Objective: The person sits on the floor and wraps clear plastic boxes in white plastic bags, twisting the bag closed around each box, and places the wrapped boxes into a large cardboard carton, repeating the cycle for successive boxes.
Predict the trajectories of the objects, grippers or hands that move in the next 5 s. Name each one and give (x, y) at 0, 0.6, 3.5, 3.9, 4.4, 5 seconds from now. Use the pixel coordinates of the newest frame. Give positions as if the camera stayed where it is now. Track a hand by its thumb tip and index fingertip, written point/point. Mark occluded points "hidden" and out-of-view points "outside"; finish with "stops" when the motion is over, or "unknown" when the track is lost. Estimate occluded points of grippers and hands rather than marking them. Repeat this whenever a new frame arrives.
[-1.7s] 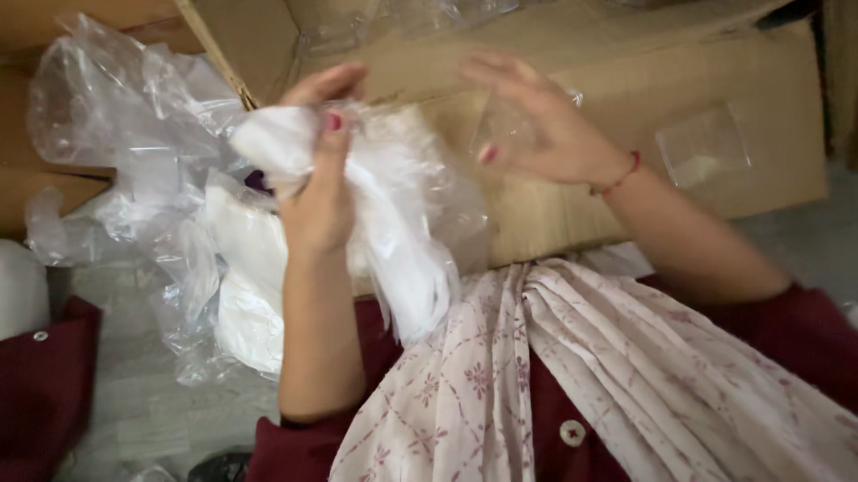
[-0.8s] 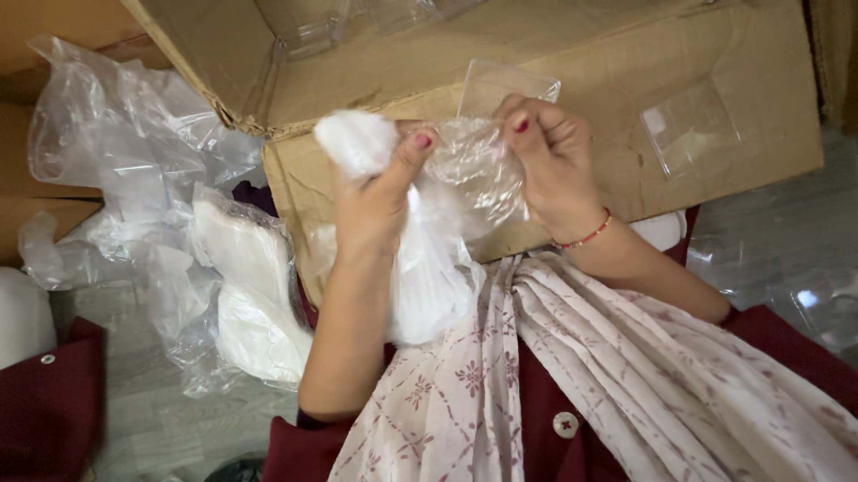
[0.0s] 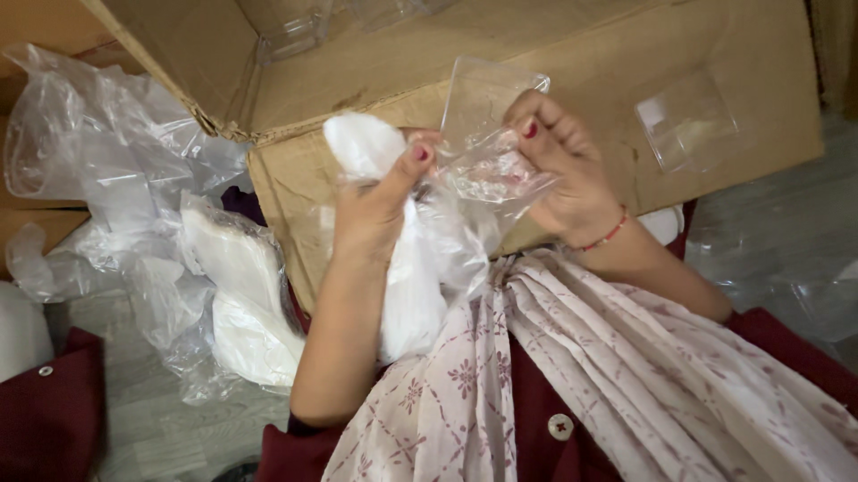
bundle of white plastic bags: (406, 248) (400, 252) (175, 333) (315, 246) (463, 155) (460, 162)
clear plastic box: hidden hidden outside (477, 74) stops
thin clear plastic bag: (476, 187) (460, 182) hidden hidden hidden hidden
left hand: (422, 151)/(424, 142) (409, 146)/(420, 154) (176, 264)/(97, 243) (335, 176)/(316, 141) (470, 113)/(440, 46) (433, 110)/(429, 70)
right hand: (528, 128)/(516, 139) (508, 150)/(495, 171) (475, 8)/outside (480, 205)/(474, 111) (509, 142)/(514, 86) (496, 77)/(519, 68)

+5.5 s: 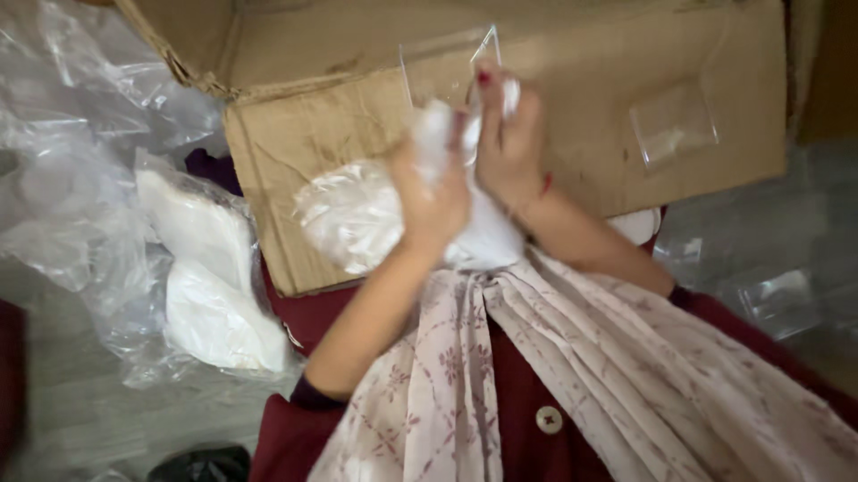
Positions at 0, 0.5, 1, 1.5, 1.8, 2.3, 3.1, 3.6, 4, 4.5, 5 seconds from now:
bundle of white plastic bags: (463, 194) (460, 200) (431, 152) (434, 154) (434, 168) (415, 196) (408, 234) (403, 243) (427, 252) (328, 262) (141, 327)
clear plastic box: (449, 72) (449, 72) (449, 72) (449, 72) (449, 72) (449, 72) (482, 138) (461, 195) (555, 323) (299, 145) hidden
thin clear plastic bag: hidden hidden hidden hidden hidden (450, 118) (481, 169) (454, 219) (527, 278) (360, 136) hidden
left hand: (438, 131)/(427, 92) (440, 112)/(423, 94) (428, 125)/(398, 87) (423, 107)/(401, 83) (444, 123)/(403, 103) (413, 86)/(420, 89) (411, 131)/(404, 111) (412, 145)/(416, 132) (476, 179)/(476, 164) (320, 211)/(285, 175) (154, 231)/(67, 212)
right hand: (479, 78)/(467, 88) (458, 76)/(463, 96) (496, 55)/(496, 48) (499, 58)/(494, 48) (480, 62)/(470, 55) (509, 46)/(500, 103) (547, 101)/(521, 88) (512, 169)/(481, 168) (532, 182)/(499, 179) (427, 90)/(407, 44) (383, 1)/outside

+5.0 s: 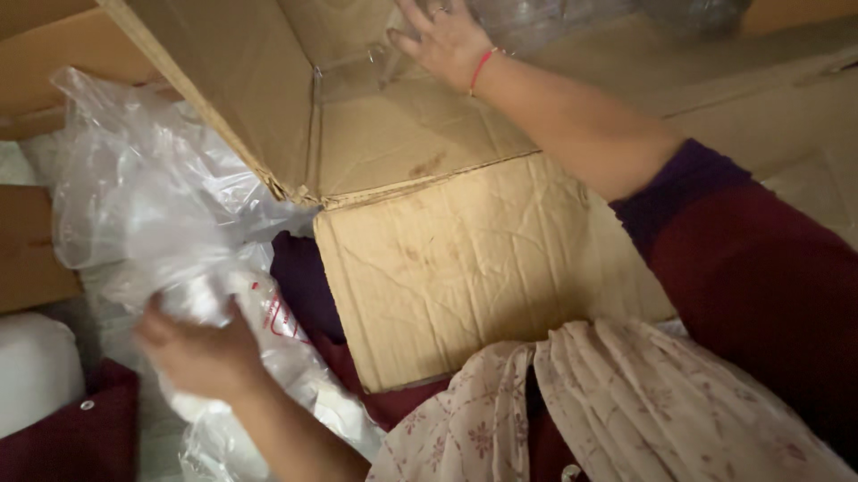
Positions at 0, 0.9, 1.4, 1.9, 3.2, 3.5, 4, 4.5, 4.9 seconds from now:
bundle of white plastic bags: (221, 402) (447, 275) (417, 282) (420, 292) (518, 283) (527, 296) (516, 292) (488, 271) (506, 312)
clear plastic box: hidden hidden hidden (493, 72) (610, 180) (610, 180) (610, 180) (610, 180) (622, 248)
clear plastic lid: (351, 78) (406, 189) (398, 214) (386, 219) (425, 238) stops
thin clear plastic bag: hidden hidden hidden hidden hidden hidden (559, 225) (578, 235) (568, 144)
left hand: (228, 304)/(156, 299) (459, 209)/(421, 169) (353, 271)/(410, 179) (357, 264)/(406, 178) (512, 231)/(469, 181) (544, 257)/(514, 221) (526, 187)/(511, 157) (489, 191)/(477, 172) (498, 221)/(489, 197)
right hand: (432, 56)/(392, 29) (473, 236)/(473, 218) unknown

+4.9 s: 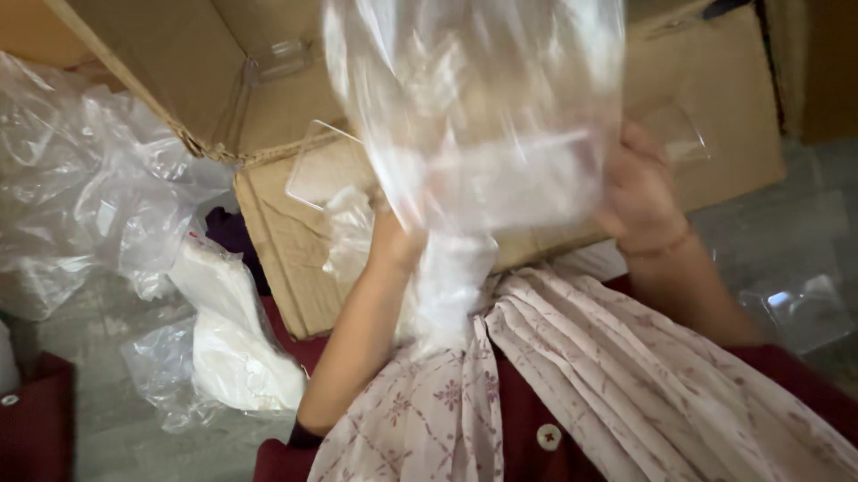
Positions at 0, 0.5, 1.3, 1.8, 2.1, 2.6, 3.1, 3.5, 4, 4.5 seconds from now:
bundle of white plastic bags: (442, 274) (357, 243) (11, 351) (271, 105) (240, 83) (281, 128) (419, 243) (417, 243) (422, 242) (284, 269)
clear plastic box: (509, 181) (354, 408) hidden hidden hidden hidden hidden hidden hidden hidden
clear plastic lid: (328, 163) (328, 163) (431, 126) (531, 121) (530, 119) (545, 99) (502, 103) (497, 110) (465, 153) hidden
clear plastic box: hidden hidden hidden (418, 3) (418, 3) (316, 30) (446, 160) (446, 164) (456, 161) (437, 122)
thin clear plastic bag: (476, 107) (356, 357) hidden hidden hidden hidden hidden hidden hidden hidden
left hand: (428, 188)/(421, 169) (363, 167)/(363, 162) (66, 222)/(41, 207) (357, 19)/outside (375, 33)/outside (263, 38)/outside (420, 167)/(418, 156) (422, 179)/(418, 169) (439, 193)/(434, 169) (297, 211)/(218, 147)
right hand: (588, 137)/(565, 117) (406, 275)/(363, 285) (426, 184)/(424, 95) (602, 103)/(505, 82) (594, 103)/(503, 87) (620, 75)/(519, 51) (530, 88)/(476, 31) (519, 95)/(458, 46) (482, 153)/(438, 88) (440, 176)/(397, 96)

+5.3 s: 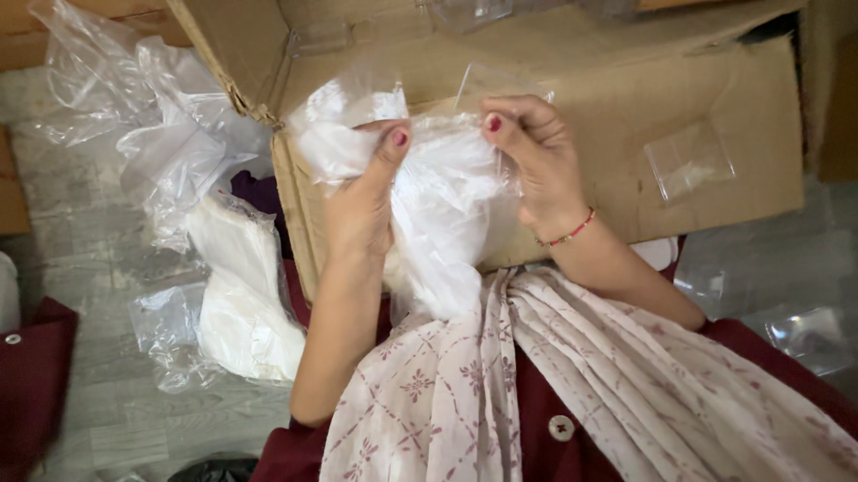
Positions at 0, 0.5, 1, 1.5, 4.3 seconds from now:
bundle of white plastic bags: (429, 214) (249, 383) (414, 246) (459, 198) (424, 221)
thin clear plastic bag: (456, 161) (284, 378) (485, 190) (518, 148) hidden
left hand: (406, 138)/(390, 113) (244, 340)/(233, 320) (443, 145)/(446, 167) (467, 91)/(468, 91) (403, 146)/(409, 113)
right hand: (496, 126)/(496, 118) (325, 329)/(314, 330) (548, 153)/(544, 149) (562, 64)/(562, 45) outside

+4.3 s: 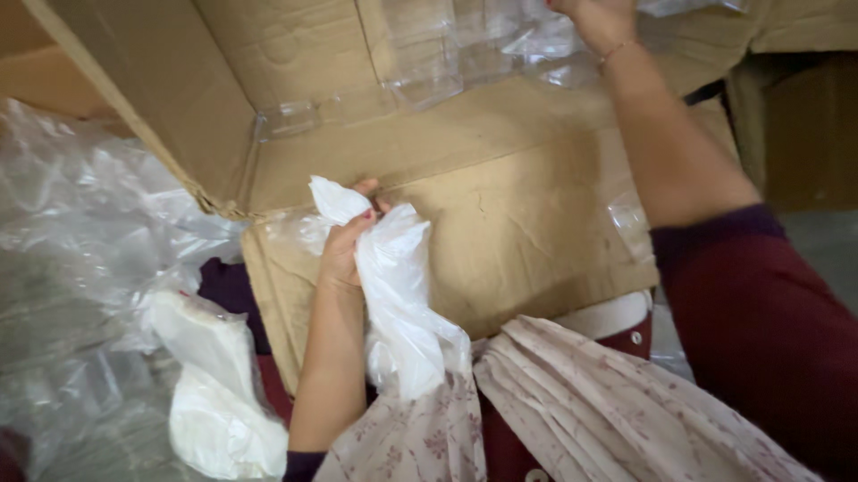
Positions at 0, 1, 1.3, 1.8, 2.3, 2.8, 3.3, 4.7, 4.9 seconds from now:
bundle of white plastic bags: (395, 288) (417, 290) (427, 300) (428, 307) (436, 338) (440, 326) (401, 321) (124, 399) (85, 409)
clear plastic box: hidden hidden hidden hidden (450, 226) (484, 237) (430, 242) (185, 294) hidden
clear plastic box: hidden (562, 106) (562, 106) (562, 106) (562, 106) (562, 106) (562, 106) (549, 86) (550, 88)
thin clear plastic bag: hidden hidden hidden (441, 233) (468, 274) (483, 251) (437, 252) (117, 317) hidden
left hand: (369, 218)/(372, 184) (390, 232)/(350, 193) (390, 229)/(376, 207) (397, 216)/(395, 208) (399, 274)/(394, 267) (413, 231)/(417, 214) (376, 202)/(382, 194) (6, 373)/(1, 358) (45, 321)/(8, 317)
right hand: outside (484, 190)/(476, 188) (478, 195)/(477, 199) (481, 193)/(459, 202) (516, 218)/(526, 205) (543, 195)/(522, 174) (489, 212)/(467, 194) (527, 70)/(576, 55) (531, 79)/(553, 79)

